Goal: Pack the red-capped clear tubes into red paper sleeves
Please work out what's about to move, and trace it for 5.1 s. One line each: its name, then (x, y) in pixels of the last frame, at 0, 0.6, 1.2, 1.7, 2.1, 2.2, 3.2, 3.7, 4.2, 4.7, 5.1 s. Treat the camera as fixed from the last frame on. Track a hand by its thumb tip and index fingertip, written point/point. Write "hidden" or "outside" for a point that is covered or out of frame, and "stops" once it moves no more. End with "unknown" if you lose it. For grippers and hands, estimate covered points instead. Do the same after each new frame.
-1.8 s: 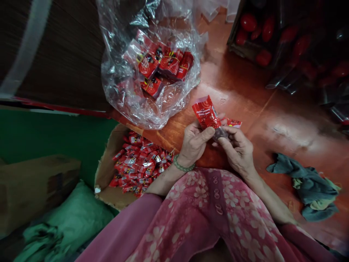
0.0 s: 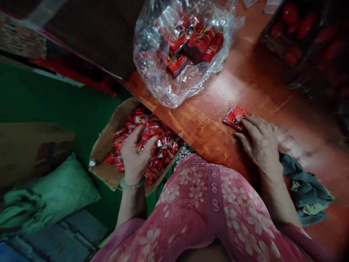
red-capped clear tube: hidden hidden hidden (311, 100) (285, 128) (284, 129) (255, 135) (257, 130) (253, 125) (249, 117) (250, 110)
red printed sleeve: hidden hidden (242, 117) (243, 118) (244, 118) (246, 117) (234, 131) (240, 118) (238, 111) (233, 102) (239, 91)
small stack of red sleeves: (236, 117) (251, 115) (246, 117) (248, 118) (250, 119) (253, 118) (254, 111) stops
left hand: (157, 139)/(147, 126) (235, 124)/(247, 120) (243, 127)/(239, 127) (242, 125)/(239, 125) (243, 122)/(240, 122) (245, 124)/(242, 123) (246, 138)/(247, 132) (247, 128)/(238, 129) (247, 120)/(239, 126) (244, 115)/(238, 118) (248, 104)/(242, 114)
right hand: (236, 133)/(240, 121) (243, 128)/(236, 125) (282, 84)/(296, 75) (296, 109)/(313, 98) (280, 131)/(282, 120) (280, 133)/(282, 121) (251, 140)/(243, 132) (252, 131)/(248, 125) (248, 125)/(247, 116) (244, 119)/(243, 109) (248, 111)/(247, 104)

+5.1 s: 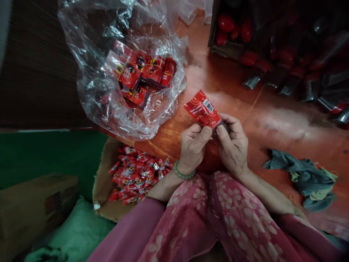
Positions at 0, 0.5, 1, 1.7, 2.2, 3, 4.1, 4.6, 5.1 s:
red-capped clear tube: (219, 126) (220, 128) (222, 122) (217, 123) (224, 125) (221, 143) hidden hidden hidden
red printed sleeve: (203, 111) (200, 112) (203, 108) (194, 108) (203, 117) (207, 139) hidden hidden hidden
red printed sleeve: hidden hidden hidden hidden hidden hidden (216, 127) (221, 127) (226, 126)
left hand: (212, 126)/(215, 129) (216, 125)/(212, 123) (218, 119)/(217, 126) (210, 114)/(207, 118) (223, 129)/(224, 130) (226, 150)/(222, 150) (154, 168)/(145, 155) (220, 135)/(228, 130) (232, 137)/(224, 135)
right hand: (217, 128)/(217, 118) (213, 135)/(216, 115) unknown

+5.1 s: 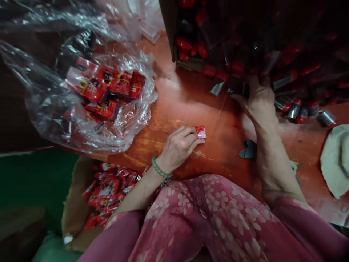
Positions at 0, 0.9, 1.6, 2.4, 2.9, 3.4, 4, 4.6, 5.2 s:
red-capped clear tube: (246, 89) (209, 134) (227, 127) (217, 140) (213, 147) (207, 150) (206, 150) (205, 147) (220, 126)
red printed sleeve: (200, 132) (192, 132) (194, 138) (197, 141) (197, 146) (195, 151) (192, 151) (194, 148) (202, 123)
left hand: (205, 142)/(199, 140) (203, 142)/(196, 140) (199, 138)/(190, 143) (199, 147)/(195, 147) (197, 154)/(193, 153) (194, 154)/(192, 154) (195, 155)/(192, 154) (197, 151)/(194, 151) (203, 143)/(196, 111)
right hand: (230, 95)/(244, 77) (204, 139)/(201, 135) (224, 130)/(221, 126) (213, 146)/(208, 136) (212, 154)/(202, 146) (205, 157)/(194, 150) (205, 160)/(193, 152) (204, 153)/(189, 147) (212, 132)/(210, 124)

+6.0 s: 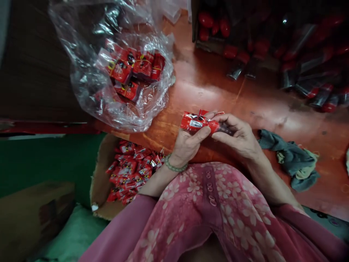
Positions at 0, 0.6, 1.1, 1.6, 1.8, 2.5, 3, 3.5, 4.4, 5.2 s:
red-capped clear tube: (220, 127) (216, 146) (223, 142) (228, 139) (230, 139) (229, 132) (230, 133) (224, 131) stops
red printed sleeve: (196, 123) (191, 141) (201, 143) (206, 137) (216, 125) (216, 121) (216, 120) (208, 119) (211, 124) (213, 131)
left hand: (212, 127)/(215, 115) (209, 147)/(208, 136) (219, 144)/(216, 136) (231, 139)/(227, 133) (226, 139)/(223, 137) (235, 131)/(228, 132) (233, 131)/(228, 126) (225, 127)/(218, 123) (228, 129)/(227, 127) (225, 138)/(226, 133)
right hand: (209, 135)/(210, 125) (205, 158)/(209, 144) (212, 151)/(211, 142) (221, 148)/(217, 138) (233, 133)/(221, 133) (233, 129)/(226, 129) (236, 128)/(227, 132) (220, 137)/(217, 131) (229, 140)/(222, 129) (225, 141)/(225, 136)

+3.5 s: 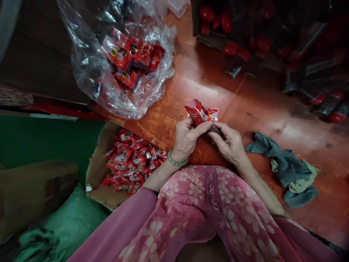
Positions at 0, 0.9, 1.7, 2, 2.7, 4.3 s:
red-capped clear tube: (213, 128) (212, 128) (211, 128) (206, 129) (205, 126) hidden
red printed sleeve: (198, 114) (198, 117) (201, 125) (198, 126) (200, 124) hidden
crumpled blue-grey rag: (287, 167) (287, 167) (287, 167) (287, 167) (287, 167) (269, 147)
left hand: (212, 122)/(208, 118) (211, 123)/(215, 123) (210, 133)/(214, 130) (203, 128)/(206, 129) (202, 130)/(204, 129) (132, 192)/(165, 141)
right hand: (209, 134)/(207, 128) (215, 136)/(211, 126) (211, 137)/(215, 133) (206, 136)/(209, 131) (206, 132)/(209, 125) (278, 152)/(273, 148)

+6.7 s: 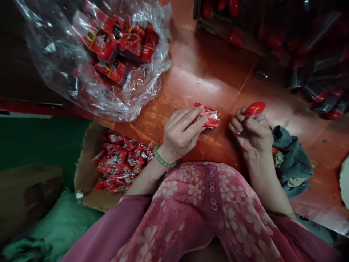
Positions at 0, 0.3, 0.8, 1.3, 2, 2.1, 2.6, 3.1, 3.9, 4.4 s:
red-capped clear tube: (255, 113) (228, 124) (216, 132) (212, 137) (208, 148) (208, 147) (208, 148) (204, 144) (208, 144) (205, 147)
red printed sleeve: (209, 122) (209, 124) (196, 142) (196, 146) (188, 149) (187, 149) (188, 150) (184, 148) (192, 148) (187, 154)
left hand: (203, 127)/(207, 118) (204, 129)/(206, 118) (206, 138)/(204, 141) (204, 147)/(197, 149) (197, 151)/(193, 148) (197, 153)/(192, 149) (198, 151)/(194, 149) (197, 152)/(198, 148) (202, 151)/(202, 152) (203, 147)/(193, 156)
right hand: (240, 119)/(242, 117) (208, 130)/(223, 122) (202, 140)/(212, 130) (200, 147)/(205, 137) (203, 157)/(195, 143) (202, 158)/(193, 144) (206, 154)/(195, 149) (202, 153)/(202, 149) (210, 148)/(207, 139) (206, 149)/(203, 144)

